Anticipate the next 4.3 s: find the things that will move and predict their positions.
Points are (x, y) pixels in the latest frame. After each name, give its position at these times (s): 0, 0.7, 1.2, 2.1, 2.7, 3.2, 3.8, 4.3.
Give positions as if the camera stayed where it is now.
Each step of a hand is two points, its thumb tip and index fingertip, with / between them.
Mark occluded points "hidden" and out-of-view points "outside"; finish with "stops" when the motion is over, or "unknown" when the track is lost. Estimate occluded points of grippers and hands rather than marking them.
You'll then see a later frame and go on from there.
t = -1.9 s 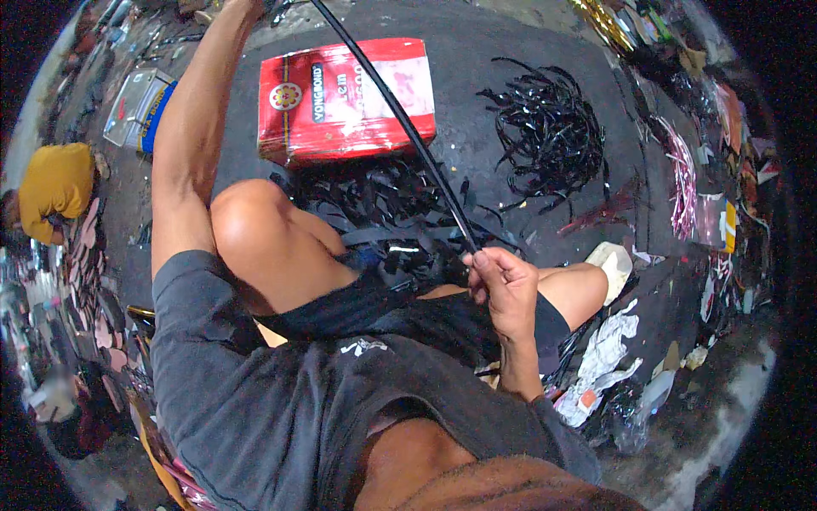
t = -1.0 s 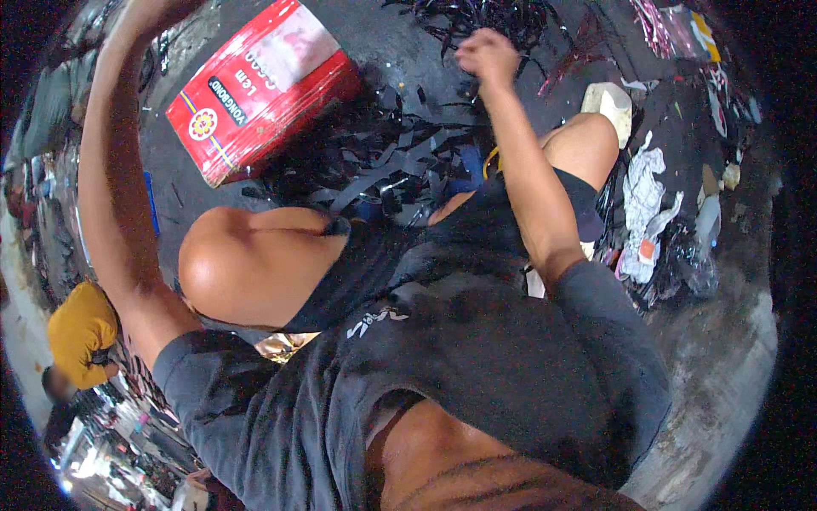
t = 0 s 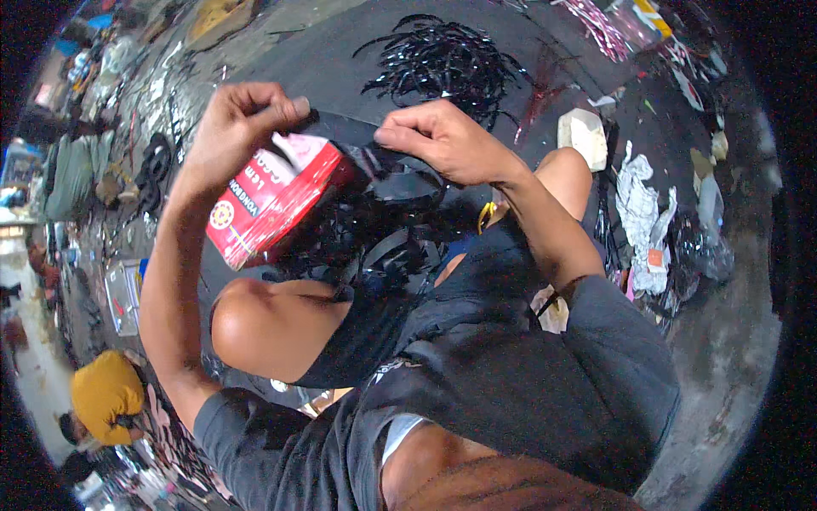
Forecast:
long glossy black strip: (342, 126) (304, 93) (298, 104) (269, 129) (300, 241) (253, 207) (252, 196) (254, 196)
left hand: (295, 107)/(284, 129) (302, 99)/(294, 118) (201, 172)/(200, 188) (123, 253)/(116, 248) (196, 232)/(188, 226) (200, 243)/(186, 251) (172, 244)/(166, 235) (297, 137)/(292, 129)
right hand: (378, 139)/(393, 155) (310, 112)/(310, 110) (422, 55)/(440, 66) (488, 53)/(465, 42) (403, 77)/(391, 45) (333, 178)/(336, 182) (296, 141)/(295, 128) (303, 132)/(301, 121)

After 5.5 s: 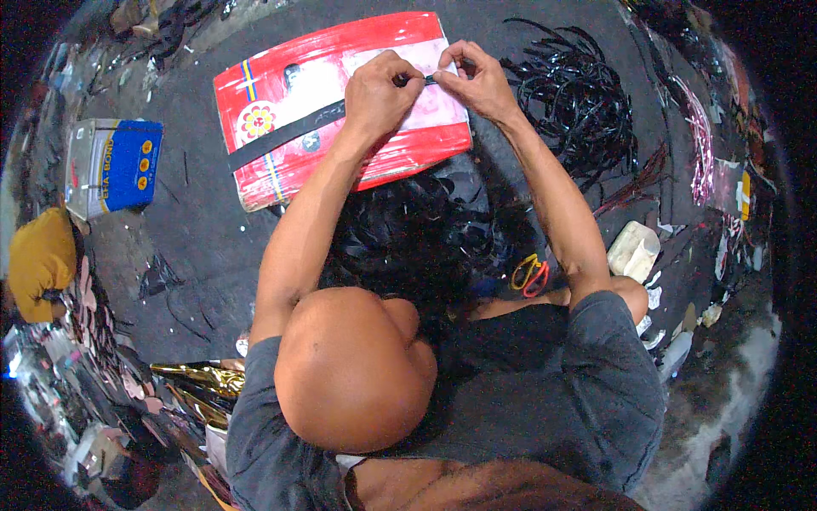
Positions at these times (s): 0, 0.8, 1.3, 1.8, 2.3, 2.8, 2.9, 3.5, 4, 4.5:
long glossy black strip: (317, 120) (334, 111) (336, 106) (455, 77) (470, 95) (471, 104) (475, 109) hidden hidden hidden
left hand: (419, 80)/(414, 77) (449, 75)/(448, 72) (445, 78)/(443, 74) (450, 76)/(449, 73) (448, 80)/(447, 78) (447, 82)/(450, 75) (446, 87)/(455, 77) (440, 91)/(458, 75) (477, 179)/(480, 150) (476, 219)/(480, 214)
right hand: (437, 75)/(445, 65) (463, 39)/(460, 55) (460, 61)/(463, 68) (505, 77)/(503, 82) (476, 74)/(473, 84) (486, 92)/(490, 96) (488, 96)/(493, 97) (629, 108)/(626, 114) (475, 176)/(467, 183) (607, 115)/(582, 110)

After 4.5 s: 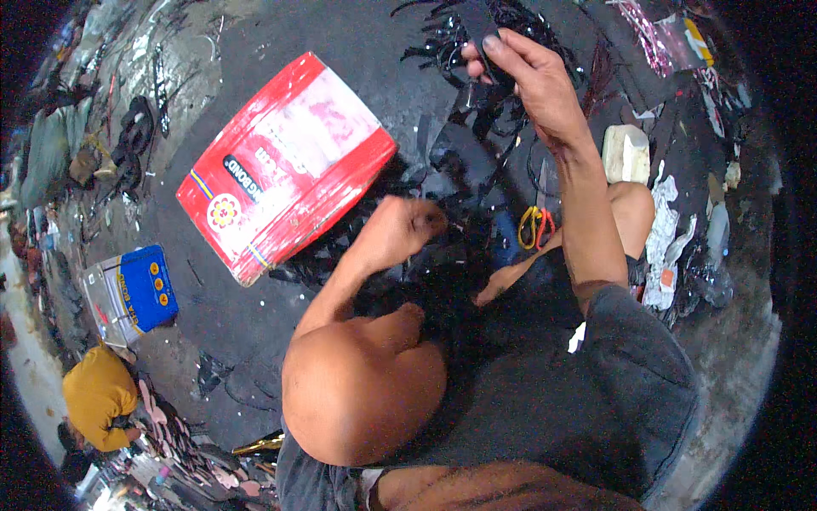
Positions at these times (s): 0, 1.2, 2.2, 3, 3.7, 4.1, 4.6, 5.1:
long glossy black strip: (470, 109) (307, 192) (259, 171) (257, 172) (260, 164) (272, 165) (274, 163) (276, 155)
left hand: (434, 206)/(437, 200) (240, 199)/(242, 194) (329, 110)/(321, 100) (331, 109)/(325, 103) (331, 100)/(327, 99) (343, 98)/(340, 95) stops
right hand: (481, 48)/(461, 58) (376, 178)/(388, 185) (335, 101)/(330, 87) (346, 100)/(334, 92) (340, 85)/(352, 79) (377, 97)/(379, 109) (340, 62)/(353, 59) (374, 75)/(381, 77)

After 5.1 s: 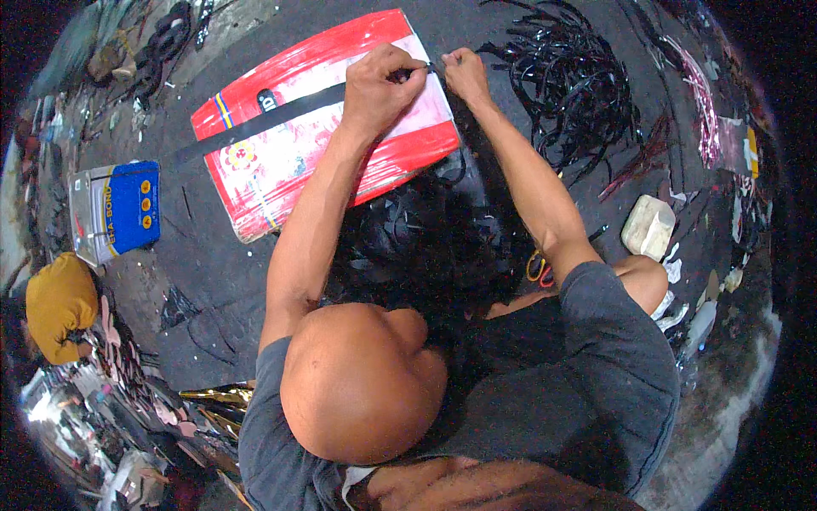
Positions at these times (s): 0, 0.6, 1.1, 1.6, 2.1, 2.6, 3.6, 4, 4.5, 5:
long glossy black strip: (313, 103) (432, 64) (431, 70) (449, 78) (462, 91) (473, 96) hidden hidden hidden hidden
long glossy black strip: hidden hidden hidden hidden hidden hidden hidden (444, 186) (314, 149) (265, 161)
left hand: (420, 69)/(418, 65) (420, 69)/(418, 65) (418, 68)/(418, 65) (418, 68)/(419, 64) (414, 68)/(415, 63) (419, 89)/(432, 69) (457, 176)/(501, 146) (316, 204)/(343, 166) (169, 221)/(170, 229) (324, 102)/(303, 73)
right hand: (442, 55)/(448, 60) (491, 77)/(499, 76) (428, 37)/(429, 45) (450, 54)/(454, 58) (471, 72)/(478, 73) (488, 79)/(494, 76) (456, 168)/(453, 164) (499, 199)/(503, 168) (455, 107)/(452, 113) (394, 80)/(395, 62)

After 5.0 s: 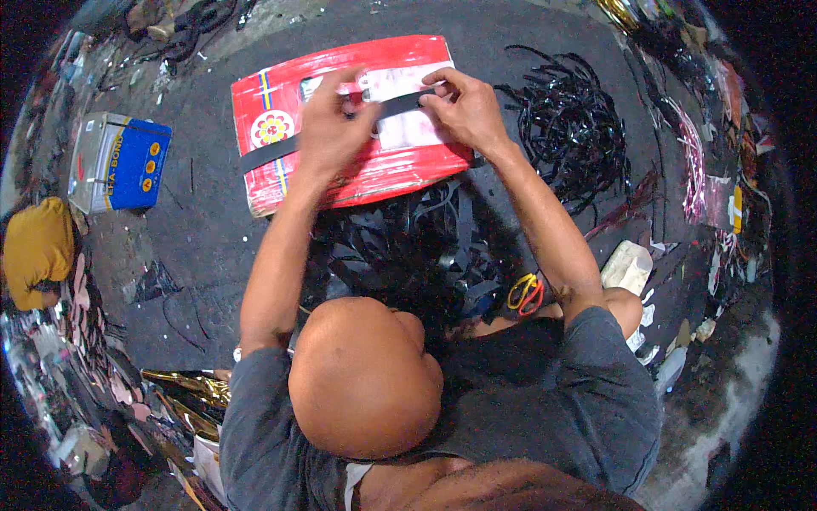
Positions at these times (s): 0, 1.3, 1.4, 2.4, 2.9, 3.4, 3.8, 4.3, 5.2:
long glossy black strip: (291, 146) (320, 136) (321, 135) (339, 126) (340, 123) (461, 100) (458, 99) (478, 118) (499, 133)
left hand: (362, 103)/(350, 72) (426, 106)/(420, 102) (426, 108)/(420, 103) (453, 96)/(453, 93) (445, 99)/(447, 94) (453, 102)/(453, 100) (449, 98)/(449, 94) (451, 96)/(451, 92) (451, 109)/(470, 98)
right hand: (426, 99)/(429, 84) (444, 103)/(444, 92) (443, 104)/(444, 93) (471, 86)/(465, 98) (464, 75)/(468, 82) (516, 110)/(518, 115) (465, 74)/(462, 80) (488, 106)/(492, 114) (534, 127)/(535, 125)

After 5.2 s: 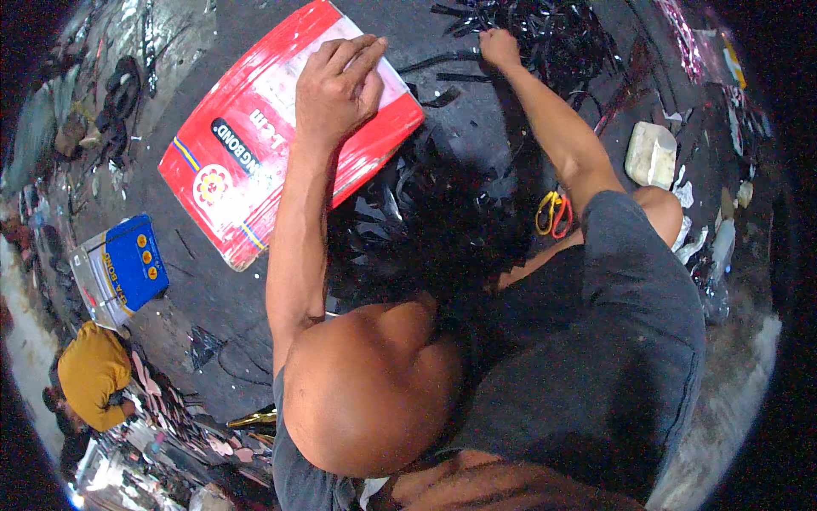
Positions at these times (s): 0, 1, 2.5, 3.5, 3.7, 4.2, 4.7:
long glossy black strip: hidden (554, 172) (262, 144) (259, 153) stops
left hand: (372, 67)/(384, 44) (513, 203)/(519, 172) (171, 200)/(147, 197) (349, 76)/(339, 65) (349, 78)/(339, 67) (343, 71)/(338, 68) (347, 68)/(340, 66)
right hand: (486, 34)/(487, 32) (616, 184)/(610, 158) (349, 66)/(351, 57) (366, 67)/(358, 52) (365, 68)/(359, 54) (361, 58)/(359, 47) (366, 39)/(380, 37)

